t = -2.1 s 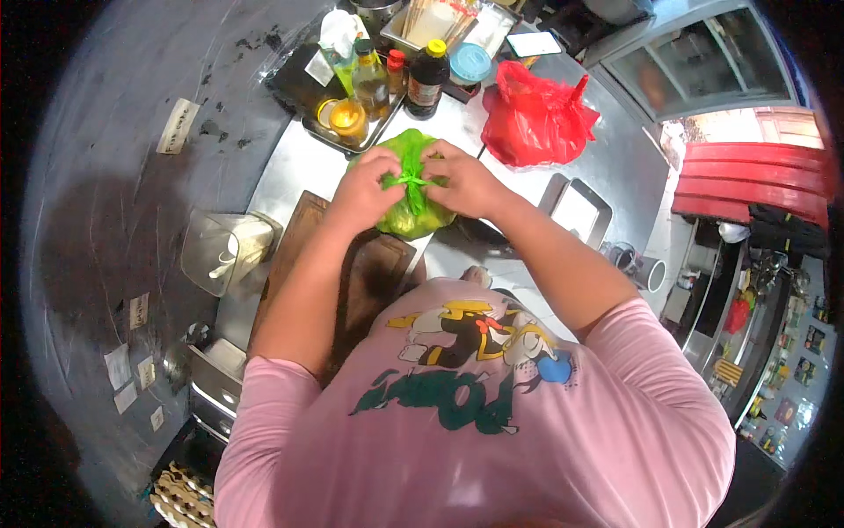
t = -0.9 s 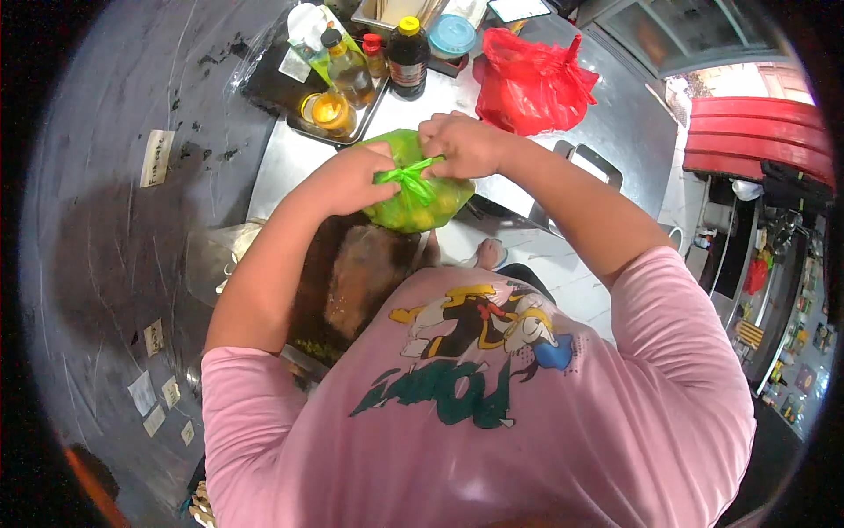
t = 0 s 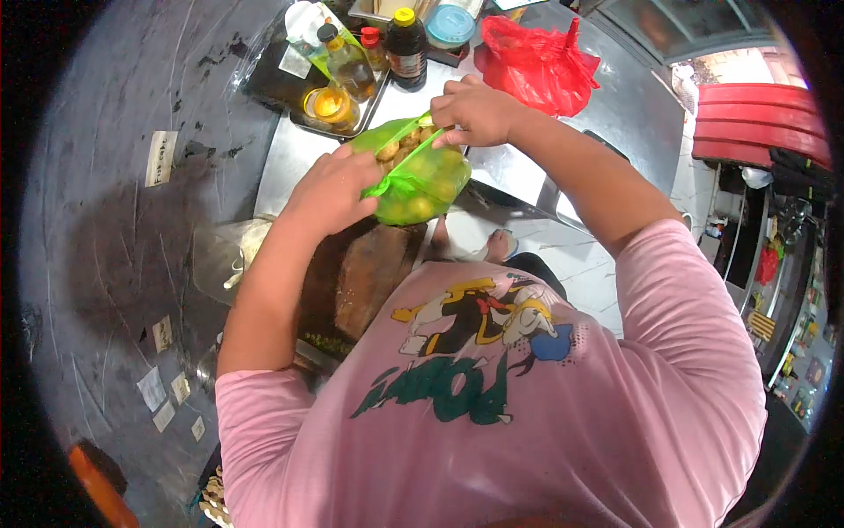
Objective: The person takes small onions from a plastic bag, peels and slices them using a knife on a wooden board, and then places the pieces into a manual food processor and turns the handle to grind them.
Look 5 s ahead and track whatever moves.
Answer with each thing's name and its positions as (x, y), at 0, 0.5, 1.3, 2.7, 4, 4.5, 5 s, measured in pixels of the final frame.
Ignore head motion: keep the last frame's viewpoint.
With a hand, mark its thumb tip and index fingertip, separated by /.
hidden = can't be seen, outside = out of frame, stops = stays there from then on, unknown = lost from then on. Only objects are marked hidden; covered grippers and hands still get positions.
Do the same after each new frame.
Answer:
green plastic bag of onions: (413, 174) (406, 181) (397, 180) stops
large kitchen knife: hidden hidden hidden (317, 368) (359, 348) (418, 237) (413, 247)
small brown onion: hidden hidden (409, 164) (365, 283) (365, 280) (365, 271) (357, 259)
small brown onion: hidden hidden hidden (334, 277) (317, 291) stops
small brown onion: hidden hidden (342, 156) (332, 271) (314, 269) stops
left hand: (375, 198)/(368, 184) (381, 155)/(383, 141) (360, 164)/(354, 151) (340, 255)/(326, 254) (385, 360)/(384, 362) (358, 263)/(348, 247) (361, 261)/(355, 237)
right hand: (443, 144)/(449, 127) (424, 159)/(434, 146) (413, 178)/(415, 130) (374, 279)/(358, 257) (406, 352)/(393, 338) (452, 267)/(449, 257) (442, 275)/(447, 269)

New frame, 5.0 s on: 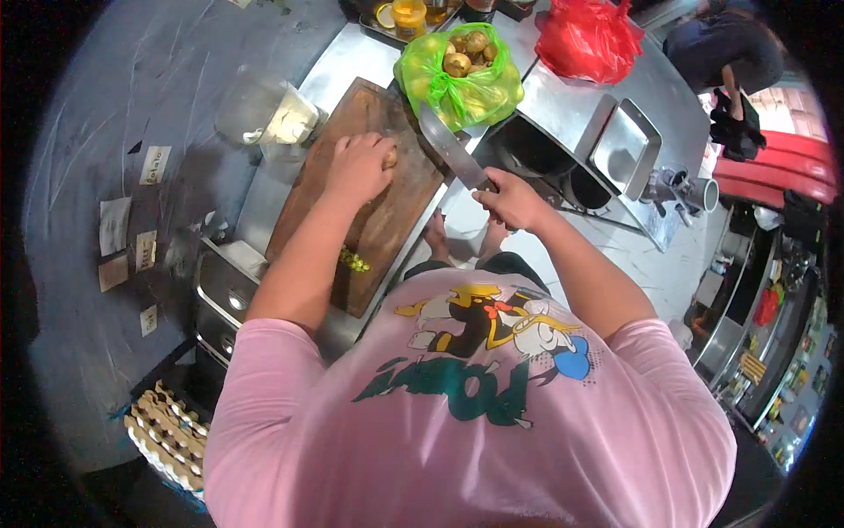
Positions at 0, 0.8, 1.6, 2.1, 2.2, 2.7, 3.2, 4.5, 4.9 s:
large kitchen knife: (452, 152) (421, 156) (413, 160) (405, 152) (413, 165) (421, 168) (417, 168) (409, 168) (417, 164)
right hand: (474, 192)/(478, 191) (446, 190)/(456, 185) (443, 199)/(452, 193) (432, 192)/(441, 183) (437, 200)/(446, 190) (449, 201)/(458, 192) (442, 205)/(453, 198) stops

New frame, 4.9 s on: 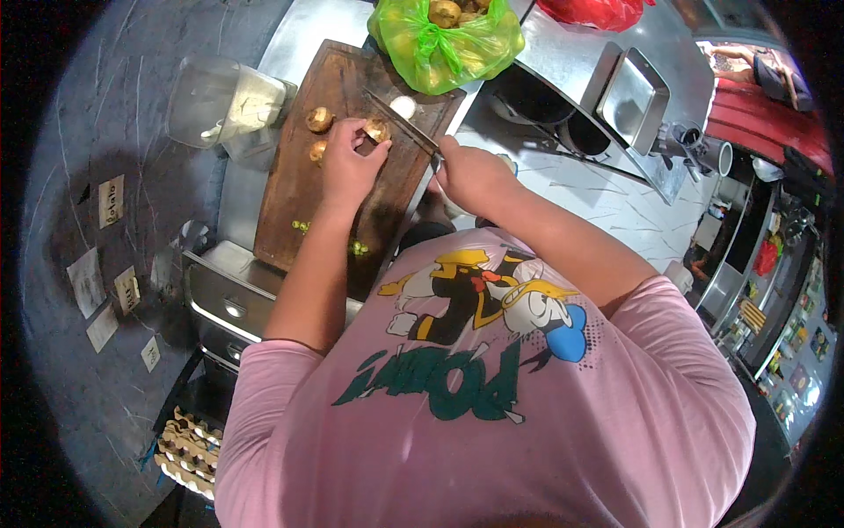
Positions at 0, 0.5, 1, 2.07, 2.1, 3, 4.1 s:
small brown onion: (377, 129) (376, 131) (377, 133) (377, 167) stops
small brown onion: (318, 152) (318, 152) (318, 152) (324, 154) (324, 154) (375, 123) (375, 122)
left hand: (388, 140)/(365, 118) (388, 140)/(364, 119) (387, 141)/(365, 119) (328, 161)/(312, 140) (329, 159)/(314, 137) (389, 130)/(363, 109) (389, 131)/(366, 112)
right hand: (440, 171)/(453, 158) (446, 176)/(447, 166) (430, 171)/(440, 157) (462, 167)/(468, 156) (462, 164)/(468, 154) (448, 168)/(455, 157) (441, 169)/(449, 155)

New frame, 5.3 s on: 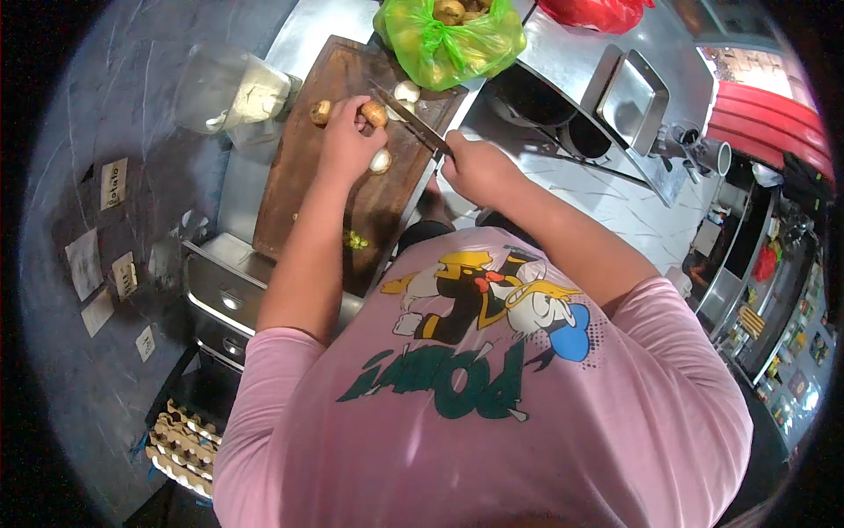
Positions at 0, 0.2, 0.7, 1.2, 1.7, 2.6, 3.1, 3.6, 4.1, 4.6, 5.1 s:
large kitchen knife: (415, 124) (411, 124) (405, 123) (402, 129) (412, 131) (404, 122) (402, 120) (396, 118) (409, 137) (416, 126) (406, 121)
small brown onion: (374, 114) (375, 115) (375, 117) (377, 117) (339, 152) hidden hidden hidden hidden hidden hidden
small brown onion: (320, 112) (320, 112) (320, 112) (320, 112) (320, 112) (377, 117) (379, 118) (380, 120) (375, 122) (368, 120) (364, 127)
left hand: (382, 124)/(369, 96) (386, 124)/(369, 97) (387, 126)/(366, 104) (386, 127)/(366, 106) (343, 158)/(327, 140) (389, 122)/(369, 105) (388, 123)/(371, 107) (390, 125)/(371, 110) (385, 127)/(366, 110) (374, 129)/(368, 106) (368, 137)/(360, 112)
right hand: (449, 158)/(457, 150) (444, 161)/(452, 150) (441, 164)/(451, 153) (433, 163)/(437, 149) (448, 162)/(453, 149) (439, 162)/(448, 151) (434, 170)/(448, 152) (429, 159)/(439, 145) (447, 181)/(452, 166) (445, 162)/(456, 152) (437, 153)/(445, 143)

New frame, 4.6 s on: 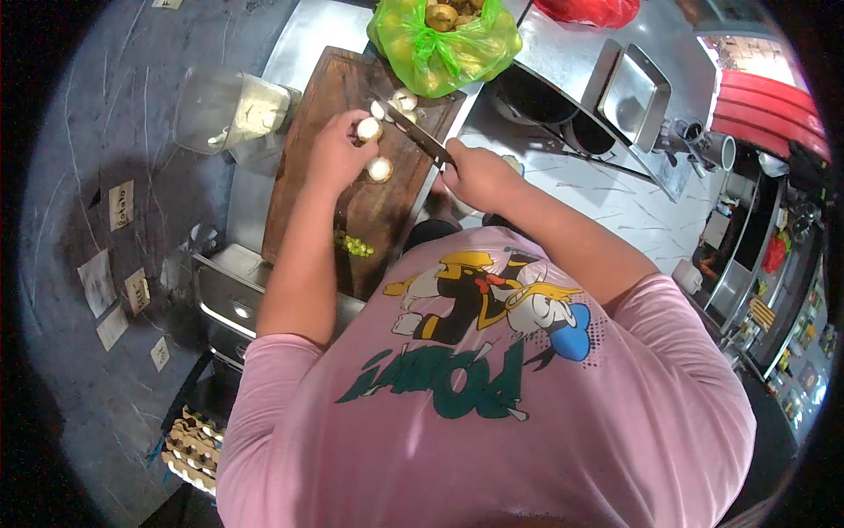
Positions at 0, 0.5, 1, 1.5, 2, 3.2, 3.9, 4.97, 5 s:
large kitchen knife: (415, 133) (406, 128) (399, 128) (401, 119) (393, 128) (386, 132) (430, 135) (442, 146) (440, 146)
small brown onion: (368, 129) (364, 137) (367, 134) (353, 135) (365, 128) (367, 130) (351, 143) stops
left hand: (374, 138)/(367, 115) (369, 146)/(359, 121) (374, 142)/(360, 122) (361, 141)/(347, 119) (371, 135)/(354, 117) (372, 136)/(357, 120) (355, 152)/(346, 130) stops
right hand: (446, 168)/(457, 157) (438, 159)/(446, 148) (432, 154)/(437, 141) (434, 154)/(442, 139) (428, 162)/(438, 149) (417, 162)/(423, 149) (479, 171)/(481, 160) (490, 179)/(495, 172) (488, 179)/(494, 172)

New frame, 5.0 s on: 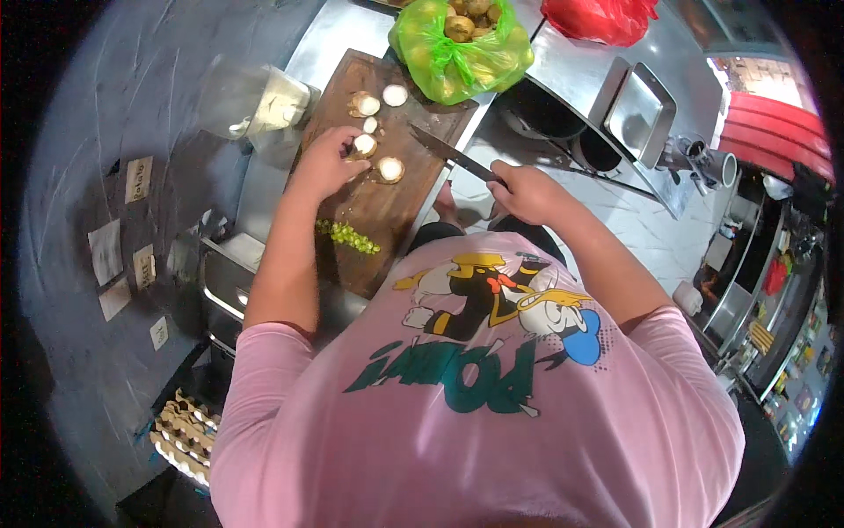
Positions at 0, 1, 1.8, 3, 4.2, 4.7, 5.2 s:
large kitchen knife: (450, 152) (400, 112) (383, 89) (376, 69) (369, 64) (369, 63) (377, 60)
small brown onion: (364, 145) (381, 129) (385, 128) (387, 146) (384, 135) (399, 158) (376, 150)
left hand: (363, 151)/(359, 131) (370, 131)/(376, 113) (376, 128)/(380, 109) (383, 157)/(387, 121) (383, 141)/(387, 114) (393, 150)/(403, 143) (380, 142)/(382, 132)
right hand: (494, 186)/(500, 180) (444, 158)/(460, 155) (426, 136)/(441, 132) (408, 141)/(407, 106) (399, 128)/(407, 95) (404, 125)/(409, 95) (407, 116)/(412, 90)

